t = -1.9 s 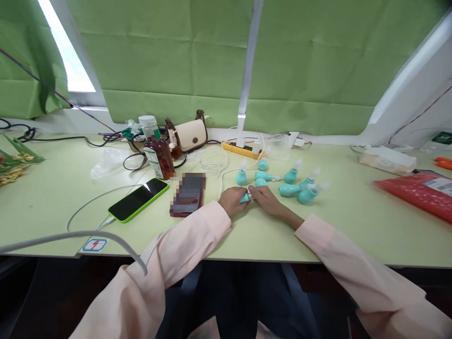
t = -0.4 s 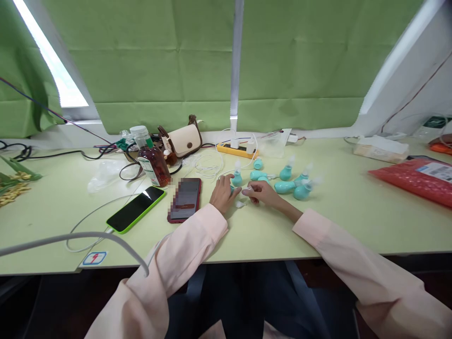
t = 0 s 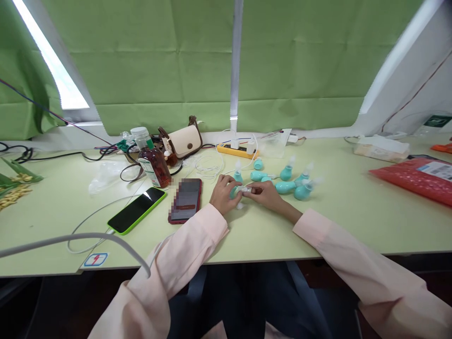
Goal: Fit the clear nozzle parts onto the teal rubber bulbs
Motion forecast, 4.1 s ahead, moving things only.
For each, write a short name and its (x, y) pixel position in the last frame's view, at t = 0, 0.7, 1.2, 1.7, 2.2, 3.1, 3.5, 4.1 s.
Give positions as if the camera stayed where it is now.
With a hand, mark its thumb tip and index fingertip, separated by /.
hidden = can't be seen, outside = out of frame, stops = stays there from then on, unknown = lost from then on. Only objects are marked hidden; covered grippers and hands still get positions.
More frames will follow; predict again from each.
left hand: (243, 191)/(243, 185) (245, 192)/(246, 193) (244, 196)/(244, 199) (244, 193)/(243, 197) (244, 194)/(249, 189) (243, 190)/(244, 191) (239, 187)/(239, 187) (237, 189)/(239, 190)
right hand: (244, 195)/(246, 194) (245, 196)/(254, 203) (245, 201)/(255, 204) (246, 197)/(255, 203) (245, 196)/(255, 201) (245, 193)/(257, 200) (247, 189)/(257, 197) (249, 190)/(250, 194)

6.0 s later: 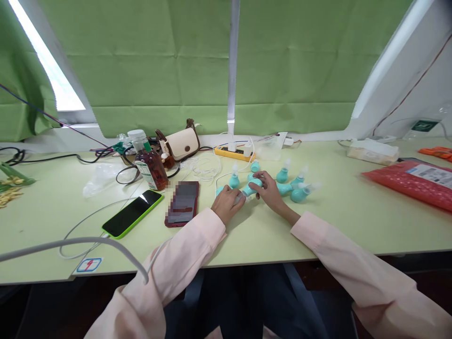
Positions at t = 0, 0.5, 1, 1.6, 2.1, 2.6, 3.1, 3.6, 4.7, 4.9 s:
teal rubber bulb: (253, 186) (254, 193) (257, 194) (259, 196) (260, 198) (250, 189) (245, 186) stops
clear plastic nozzle: (240, 196) (244, 196) (247, 197) (244, 195) (252, 199) (241, 192) (242, 194) (257, 186) (250, 196) (245, 198)
left hand: (245, 198)/(243, 200) (248, 200)/(246, 200) (253, 203)/(252, 197) (250, 202)/(246, 202) (254, 206)/(254, 200) (244, 197)/(245, 191) (247, 198)/(246, 189) (253, 204)/(247, 206) (249, 199)/(248, 197) (247, 202)/(247, 201)
right hand: (249, 184)/(253, 179) (248, 182)/(250, 189) (244, 185)/(250, 192) (243, 190)/(247, 199) (246, 182)/(251, 200) (249, 180)/(246, 183) (246, 186)/(255, 196) (253, 182)/(263, 187) (249, 192)/(249, 191) (245, 196)/(245, 196)

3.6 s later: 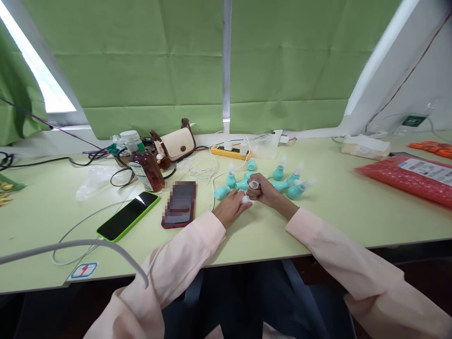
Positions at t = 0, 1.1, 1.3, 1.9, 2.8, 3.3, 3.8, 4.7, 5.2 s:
clear plastic nozzle: (254, 185) (247, 194) (242, 197) (242, 197) (240, 191) (242, 191) (242, 195) (248, 186) (254, 190)
left hand: (250, 202)/(245, 205) (246, 198)/(245, 196) (244, 200)/(244, 199) (238, 205)/(240, 200) (240, 194)/(238, 193) (238, 194)/(239, 198) (237, 198)/(238, 200) (231, 193)/(233, 196) (234, 198)/(234, 192)
right hand: (250, 181)/(259, 186) (246, 191)/(246, 189) (242, 195)/(242, 195) (243, 193)/(244, 192) (242, 198)/(236, 187) (242, 199)/(239, 188) (246, 202)/(238, 194) (247, 192)/(246, 184) (263, 190)/(248, 184)

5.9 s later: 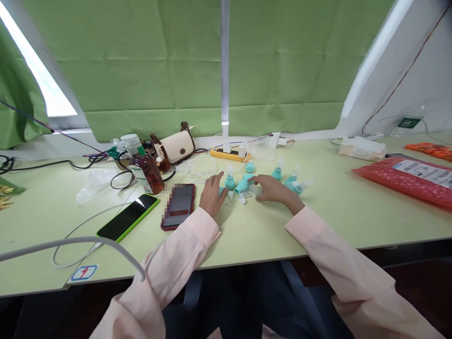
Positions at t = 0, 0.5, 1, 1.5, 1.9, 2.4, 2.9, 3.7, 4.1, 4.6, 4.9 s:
teal rubber bulb: (242, 186) (250, 178) (247, 178) (244, 179) stops
teal rubber bulb: (230, 183) (232, 177) (249, 202) (249, 195) (276, 221) (249, 211) (246, 199) stops
clear plastic nozzle: (230, 170) (230, 165) (238, 188) (238, 189) (263, 214) (239, 197) (244, 184) stops
left hand: (226, 187)/(224, 174) (236, 166)/(236, 164) (237, 181)/(230, 190) (233, 174)/(228, 190) (243, 199)/(233, 205) (237, 191)/(234, 196) (231, 188)/(236, 185) (242, 188)/(243, 186) stops
right hand: (259, 196)/(249, 181) (246, 185)/(247, 169) (239, 195)/(243, 198) (240, 195)/(244, 196) (273, 225)/(266, 226) (239, 207)/(234, 204) (240, 193)/(240, 192) (242, 191)/(251, 193) stops

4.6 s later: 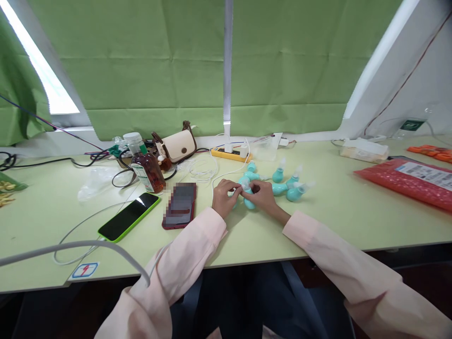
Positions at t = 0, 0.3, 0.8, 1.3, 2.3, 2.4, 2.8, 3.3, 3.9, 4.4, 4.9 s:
teal rubber bulb: (249, 202) (249, 202) (251, 203) (251, 200) (250, 201) (250, 201) (253, 192) (251, 194) (250, 205) stops

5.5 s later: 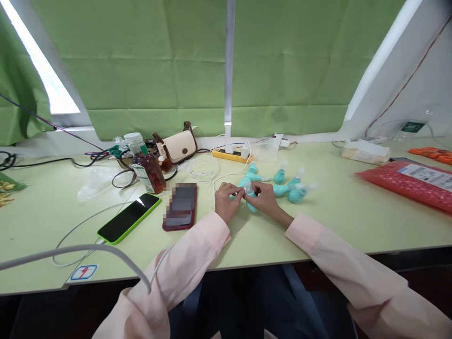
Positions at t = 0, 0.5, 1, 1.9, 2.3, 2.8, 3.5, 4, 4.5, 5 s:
teal rubber bulb: (252, 204) (252, 208) (252, 206) (252, 201) (252, 199) (245, 203) (248, 193) (245, 194) stops
clear plastic nozzle: (248, 188) (247, 191) (247, 188) (242, 189) (239, 190) (237, 191) (232, 193) hidden hidden hidden
left hand: (245, 191)/(248, 191) (242, 192)/(246, 195) (241, 192)/(243, 197) (236, 197)/(238, 199) (232, 188)/(237, 188) (241, 188)/(239, 203) (237, 179)/(235, 198) (244, 207)/(242, 204) (241, 202)/(240, 195) (241, 203)/(239, 192)

